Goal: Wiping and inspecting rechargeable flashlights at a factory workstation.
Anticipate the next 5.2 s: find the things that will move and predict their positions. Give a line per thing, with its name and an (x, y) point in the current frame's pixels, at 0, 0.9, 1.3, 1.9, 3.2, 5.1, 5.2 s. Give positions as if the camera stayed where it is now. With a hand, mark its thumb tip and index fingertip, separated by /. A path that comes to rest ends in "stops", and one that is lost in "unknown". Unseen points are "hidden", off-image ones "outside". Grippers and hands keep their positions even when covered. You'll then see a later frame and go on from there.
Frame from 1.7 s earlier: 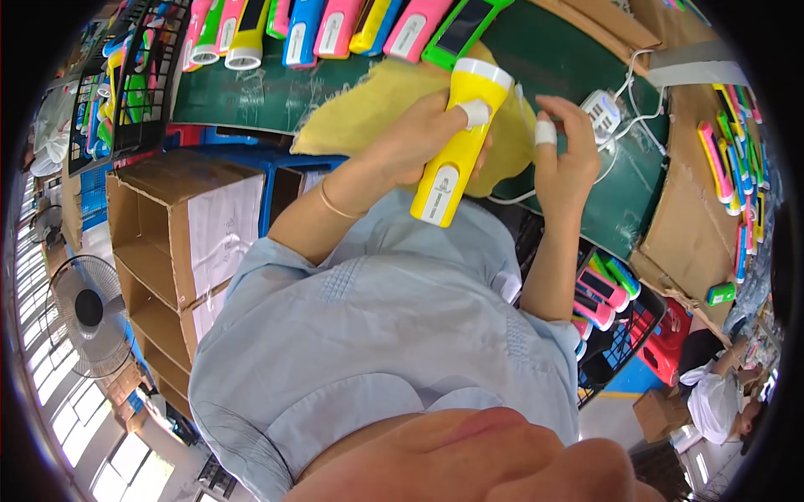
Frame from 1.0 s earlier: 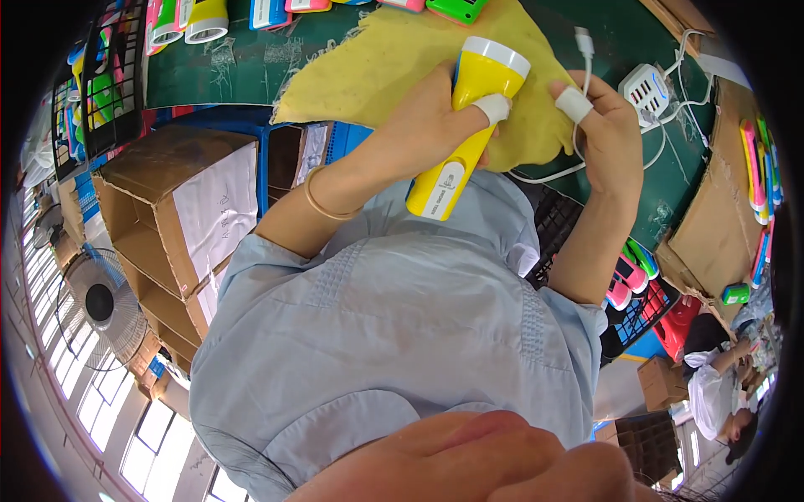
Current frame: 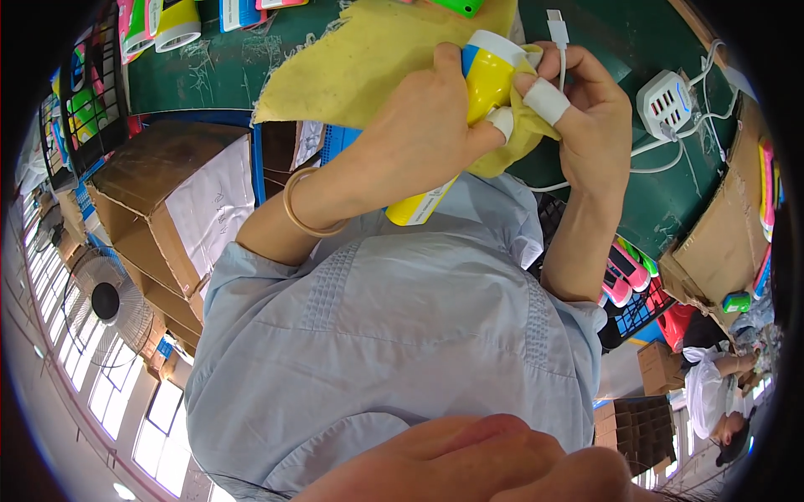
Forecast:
yellow and blue flashlight: (460, 128) (453, 124) (451, 128) (446, 131) (370, 151) outside outside
yellow wiping cloth: (374, 63) (370, 61) (367, 62) (365, 64) (358, 95) stops
white USB charging cable: (560, 43) (551, 43) (549, 41) (551, 40) (614, 109) (586, 120) (590, 121)
left hand: (500, 122)/(454, 80) (494, 115)/(444, 76) (495, 115)/(442, 74) (482, 108)/(458, 66) unknown
right hand: (520, 84)/(532, 66) (534, 76)/(542, 55) (533, 78)/(540, 57) (533, 77)/(536, 55) (612, 117)/(615, 95) (583, 140)/(561, 142) (586, 139)/(565, 141)

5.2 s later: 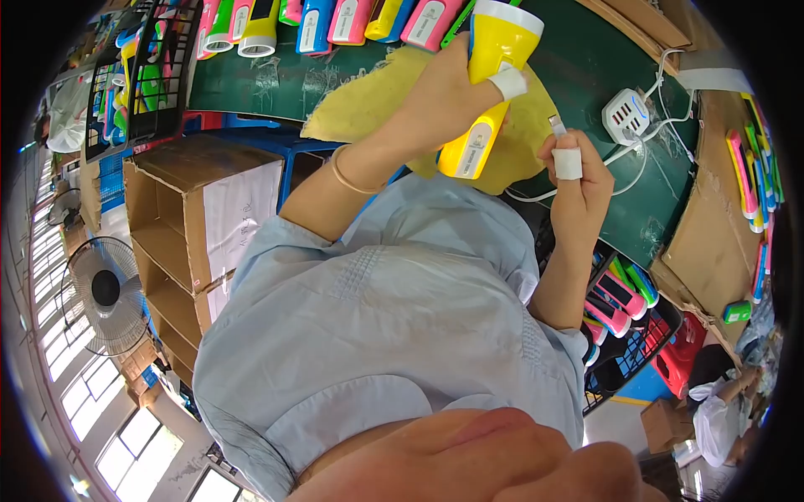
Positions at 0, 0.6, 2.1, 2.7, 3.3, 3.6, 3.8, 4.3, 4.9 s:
yellow and blue flashlight: (489, 90) (514, 105) (539, 89) (660, 192) (711, 272) stops
pink and yellow flashlight: hidden hidden hidden hidden hidden (498, 146) (631, 259) (496, 105) (489, 21)
white USB charging cable: (559, 129) (564, 114) hidden (655, 200) (626, 177) (588, 44) (671, 99) (589, 97) (619, 107)
white multi-port USB charger: (626, 117) (626, 117) (628, 113) (637, 138) (626, 108) stops
left hand: (523, 83)/(508, 66) (537, 114)/(528, 63) outside/(562, 32) outside unknown
right hand: (557, 142)/(543, 150) (573, 125)/(557, 137) (550, 105)/(534, 88) (687, 187)/(695, 170) (645, 140)/(638, 116) (543, 113)/(554, 66) (656, 154)/(628, 123) (558, 115)/(555, 96) (619, 115)/(607, 91)

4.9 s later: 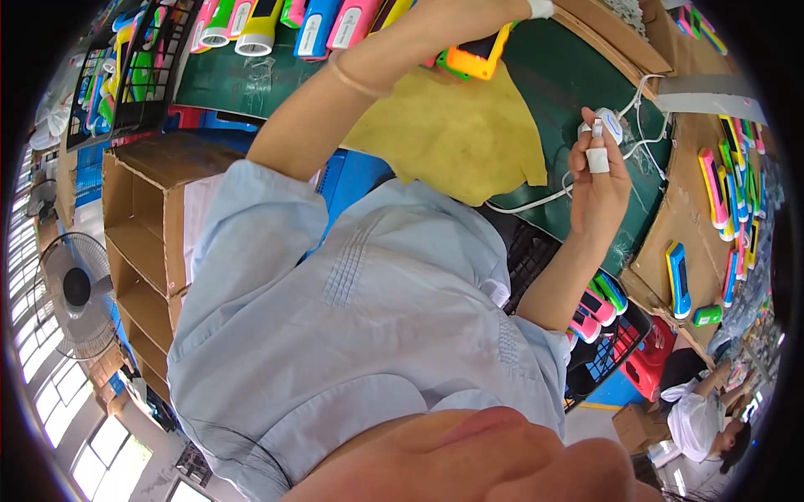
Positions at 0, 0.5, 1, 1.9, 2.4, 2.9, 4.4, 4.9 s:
pink and yellow flashlight: (484, 44) (513, 70) (447, 77) (482, 117) (486, 118) (493, 112) (707, 205) (707, 205)
white USB charging cable: (597, 129) (529, 98) (535, 178) (541, 161) (519, 123) (512, 131) (622, 242) (647, 77)
white multi-port USB charger: (607, 125) (607, 125) (607, 125) (607, 125) (607, 125) (607, 125) (609, 159) (606, 148)
left hand: (540, 2)/outside (509, 15)/(535, 37) outside/(517, 6) (505, 167)/(489, 75) (510, 149)/(501, 78) (521, 128)/(492, 65) outside (463, 94)/(488, 47)
right hand: (596, 137)/(586, 114) (540, 107)/(541, 90) (462, 226)/(451, 205) (543, 164)/(527, 172) (527, 138)/(520, 147) (519, 124)/(524, 121) (676, 226)/(686, 210) (596, 94)/(606, 54)

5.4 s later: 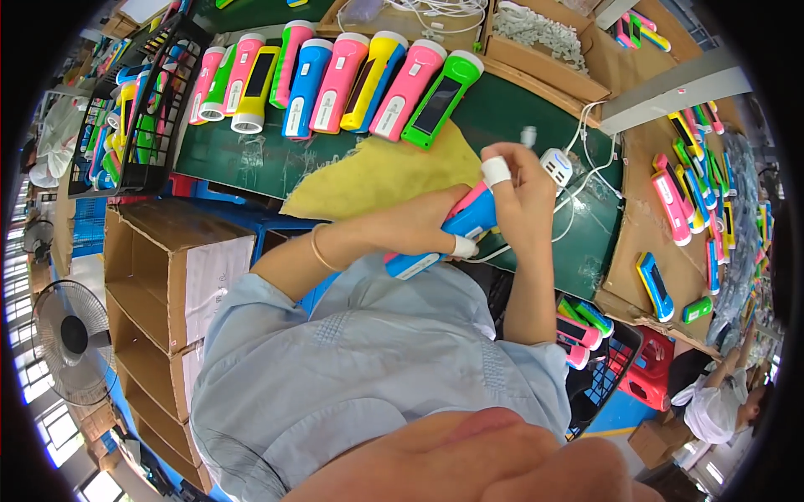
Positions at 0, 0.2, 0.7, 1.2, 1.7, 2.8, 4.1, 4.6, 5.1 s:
blue and pink flashlight: (455, 230) (441, 173) (455, 172) (445, 112) (448, 144) (461, 180) (450, 177) (459, 173) (438, 162)
white USB charging cable: (528, 138) (529, 190) (522, 199) (522, 175) (452, 223) (546, 139) (499, 170) (480, 174) (569, 221)
left hand: (469, 251)/(476, 217) (460, 144)/(474, 156) (468, 136)/(481, 142) (469, 58)/(452, 48) (455, 107)/(473, 111) (482, 199)/(461, 148) (478, 182)/(464, 129) (476, 182)/(453, 119) (451, 123)/(454, 114)
right hand: (496, 162)/(495, 153) (527, 175)/(516, 157) (520, 207)/(519, 179) (521, 177)/(520, 167) (458, 226)/(458, 207) (540, 146)/(530, 123) (511, 180)/(498, 176) (482, 185)/(489, 193) (515, 185)/(506, 161)

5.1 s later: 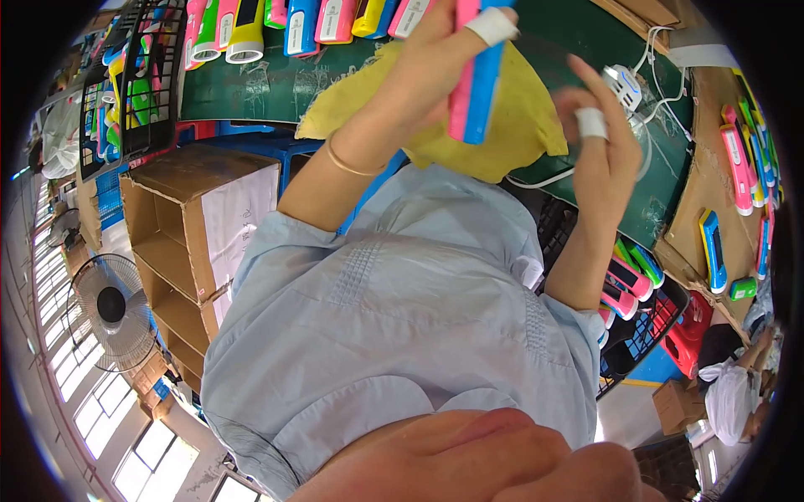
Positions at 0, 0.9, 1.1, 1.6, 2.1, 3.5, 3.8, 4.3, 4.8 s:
blue and pink flashlight: (479, 65) (726, 187) (733, 234) stops
yellow and blue flashlight: hidden hidden hidden (544, 39) (494, 112) (492, 54) (476, 56) (496, 180) (493, 84)
white USB charging cable: (643, 157) (659, 196) (655, 204) (578, 103) (612, 57) (517, 68) (556, 136) (509, 116) (554, 126)
white multi-port USB charger: (622, 89) (646, 126) (633, 121) (627, 106) (617, 86) stops
left hand: (492, 18)/(494, 10) outside outside (488, 69)/(518, 4) (525, 98)/(541, 99) outside/(526, 10) outside (491, 192)/(521, 128) (511, 133)/(480, 49)
right hand: (578, 101)/(566, 70) (723, 195)/(720, 182) (708, 189)/(719, 174) (600, 23)/(588, 17) (553, 79)/(556, 50) (533, 82)/(524, 67) (475, 171)/(464, 148) (496, 142)/(507, 99) (548, 136)/(541, 141)

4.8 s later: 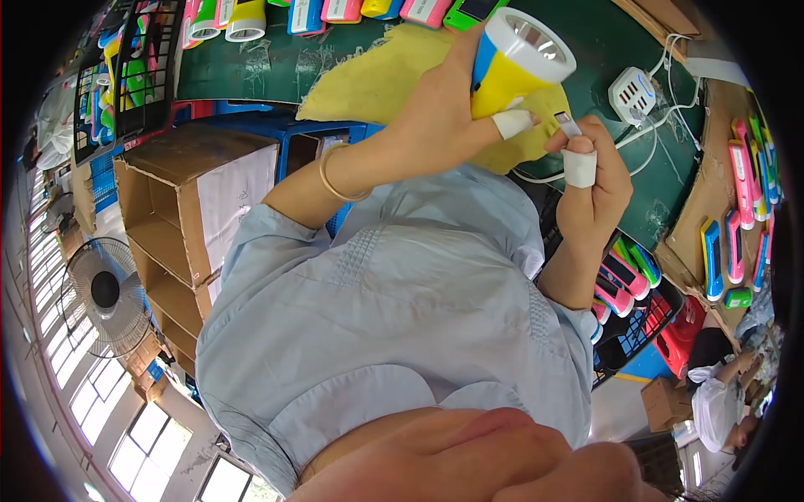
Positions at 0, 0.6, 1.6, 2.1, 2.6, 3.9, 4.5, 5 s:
yellow and blue flashlight: (509, 78) (503, 65) outside hidden (592, 74) hidden (150, 293) hidden
white USB charging cable: (569, 127) (533, 78) (619, 100) (598, 68) (636, 122) (536, 32) (535, 46) (513, 44)
left hand: (525, 130)/(498, 40) (523, 101)/(487, 27) unknown
right hand: (562, 136)/(555, 140) (533, 86)/(543, 102) (620, 106)/(604, 90) (585, 82)/(571, 76) (686, 66)/(683, 55) (513, 58)/(498, 39) (508, 67)/(496, 53) (499, 73)/(489, 63)

